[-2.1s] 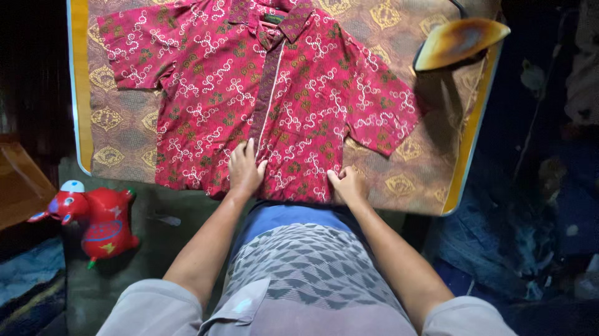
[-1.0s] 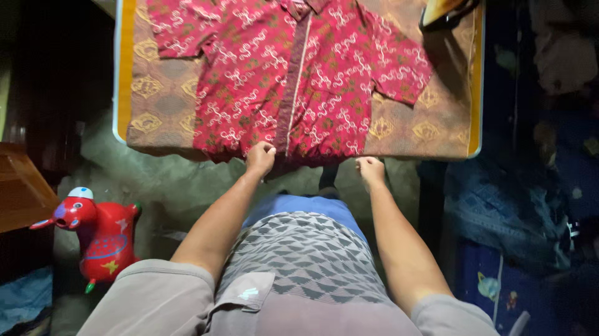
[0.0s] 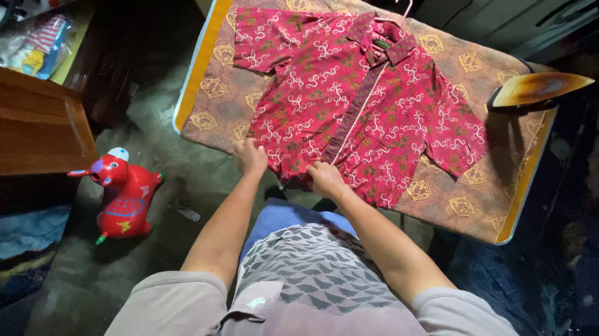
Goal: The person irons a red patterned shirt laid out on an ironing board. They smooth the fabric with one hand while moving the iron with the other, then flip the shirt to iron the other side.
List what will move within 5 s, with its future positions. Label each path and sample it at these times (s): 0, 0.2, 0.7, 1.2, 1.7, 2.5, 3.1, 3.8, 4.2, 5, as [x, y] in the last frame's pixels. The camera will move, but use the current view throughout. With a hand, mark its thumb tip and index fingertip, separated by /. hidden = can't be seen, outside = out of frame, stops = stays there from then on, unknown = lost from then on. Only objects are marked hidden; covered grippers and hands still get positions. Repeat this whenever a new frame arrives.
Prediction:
electric clothes iron: [535, 92] [535, 92] [535, 92] [535, 92] [535, 92] [535, 92] [543, 84] [546, 62] outside [286, 130]
red patterned shirt: [354, 105] [353, 105] [349, 111] [345, 115] [357, 122] [345, 110] stops
left hand: [262, 149]/[255, 143] [253, 149]/[239, 144] [248, 152]/[242, 154] [247, 170]/[248, 169] [263, 161]/[255, 157] [353, 151]/[354, 140] [445, 128]/[459, 111] [405, 123]/[410, 102] [305, 140]/[296, 120] [258, 150]/[242, 140]
right hand: [310, 183]/[311, 173] [314, 182]/[315, 174] [311, 186]/[313, 176] [309, 196]/[312, 188] [334, 202]/[340, 199] [459, 150]/[460, 148] [519, 105]/[541, 95] [542, 66]/[553, 61] outside [289, 138]/[307, 132]

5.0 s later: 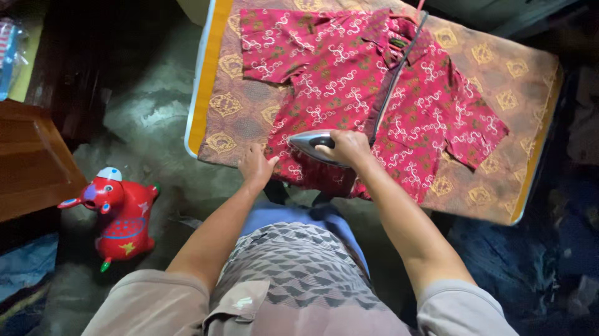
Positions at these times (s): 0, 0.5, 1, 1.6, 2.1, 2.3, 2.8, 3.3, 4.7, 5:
electric clothes iron: [323, 147] [316, 134] [307, 118] [309, 120] [304, 127] [305, 113] [320, 128] [313, 149] [311, 143] [307, 142]
red patterned shirt: [370, 105] [370, 96] [369, 92] [369, 92] [368, 94] [368, 94] [365, 95] [362, 99] [356, 93] [353, 89]
left hand: [278, 159]/[260, 149] [270, 159]/[262, 160] [267, 159]/[260, 164] [267, 159]/[258, 164] [264, 160]/[256, 164] [263, 159]/[256, 164] [259, 157]/[253, 164] [256, 157]/[251, 163] [258, 162]/[245, 161] [250, 160]/[243, 163]
right hand: [317, 150]/[334, 141] [309, 140]/[322, 129] [303, 120]/[318, 113] [305, 121]/[313, 108] [300, 133]/[315, 122] [298, 112]/[317, 106] [317, 133]/[333, 121] [318, 166]/[329, 150] [313, 161]/[322, 144] [314, 162]/[320, 144]

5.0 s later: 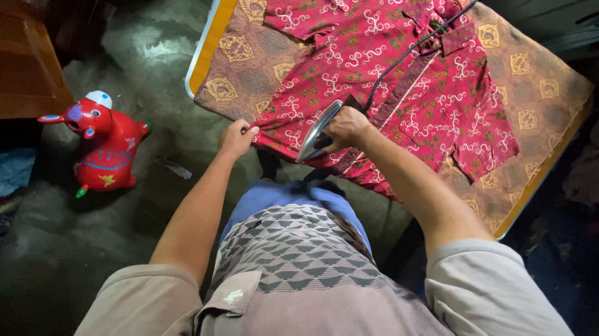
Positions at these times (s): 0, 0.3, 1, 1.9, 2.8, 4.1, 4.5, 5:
electric clothes iron: [325, 131] [321, 121] [307, 99] [310, 68] [337, 131] [344, 125] [352, 99] [341, 63]
red patterned shirt: [386, 89] [390, 82] [395, 82] [402, 83] [384, 93] stops
left hand: [257, 130]/[249, 130] [256, 129]/[249, 131] [254, 128]/[248, 130] [254, 128]/[246, 129] [273, 129]/[265, 104] [312, 107]/[311, 81] [298, 101]/[296, 77] [289, 95]/[281, 70]
right hand: [325, 153]/[336, 135] [316, 138]/[332, 126] [300, 117]/[318, 103] [301, 72]/[323, 61] [335, 153]/[350, 135] [339, 146]/[354, 133] [349, 119]/[357, 105] [336, 85]/[357, 71]

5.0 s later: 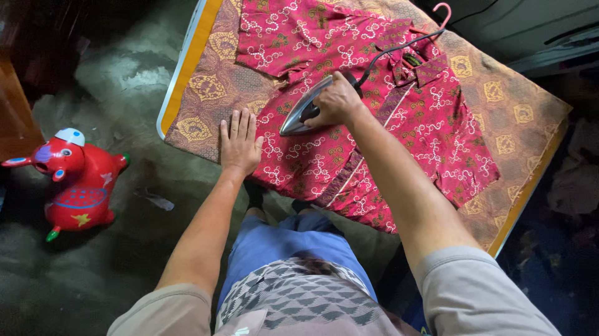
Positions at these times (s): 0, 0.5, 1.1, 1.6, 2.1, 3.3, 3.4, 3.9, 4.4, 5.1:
electric clothes iron: [312, 105] [294, 93] [282, 134] [288, 173] [302, 192] [303, 196] [304, 196] [306, 194] [298, 189] [274, 160]
left hand: [262, 137]/[251, 114] [238, 143]/[227, 126] [222, 157]/[219, 139] [238, 161]/[251, 143] [253, 188]/[259, 157] [250, 184]/[254, 152] [250, 184]/[254, 151] [248, 182]/[251, 150] [240, 182]/[232, 145] [224, 169]/[224, 139]
right hand: [307, 128]/[329, 111] [287, 111]/[307, 93] [276, 151]/[294, 138] [281, 192]/[299, 178] [299, 212]/[310, 195] [300, 217]/[314, 198] [301, 217]/[316, 199] [305, 217]/[317, 197] [295, 209]/[307, 189] [261, 175]/[284, 161]

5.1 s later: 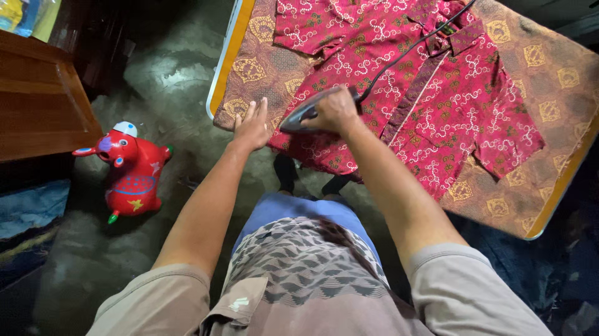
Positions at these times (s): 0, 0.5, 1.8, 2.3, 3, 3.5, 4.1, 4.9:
electric clothes iron: [314, 112] [406, 119] [401, 122] [400, 120] [398, 113] [406, 117] [396, 139] [391, 154]
red patterned shirt: [398, 91] [398, 91] [387, 106] [390, 103] [397, 105] [402, 105] [410, 100] [410, 100]
left hand: [265, 126]/[264, 98] [285, 124]/[281, 114] [337, 178]/[329, 175] [333, 175]/[325, 174] [345, 169]/[326, 164] [343, 173]/[324, 165] [329, 160]/[331, 160] [332, 152]/[344, 130]
right hand: [303, 127]/[323, 113] [395, 130]/[408, 115] [392, 139]/[410, 129] [388, 133]/[400, 120] [386, 119]/[402, 114] [394, 123]/[411, 118] [388, 157]/[405, 145] [387, 173]/[397, 159]

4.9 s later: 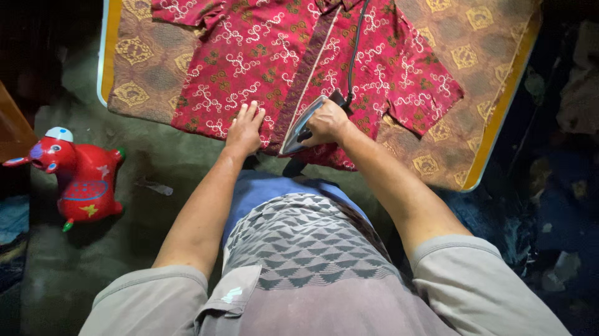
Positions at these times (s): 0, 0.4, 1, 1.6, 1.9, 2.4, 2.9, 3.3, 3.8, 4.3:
electric clothes iron: [308, 125] [310, 124] [311, 115] [303, 124] [303, 122] [321, 76] [321, 90] [326, 112] [331, 121] [337, 129]
left hand: [254, 132]/[264, 108] [261, 137]/[266, 118] [260, 145]/[266, 125] [256, 142]/[264, 119] [254, 145]/[264, 121] [274, 131]/[261, 131] [272, 135]/[263, 135] [272, 135]/[262, 140] [275, 137]/[273, 124] [279, 139]/[284, 119]
right hand: [306, 145]/[316, 129] [308, 144]/[320, 126] [302, 131]/[318, 111] [295, 142]/[309, 126] [294, 138]/[310, 125] [309, 81]/[332, 74] [311, 95]/[332, 87] [323, 128]/[337, 113] [327, 138]/[341, 123] [336, 147]/[346, 132]

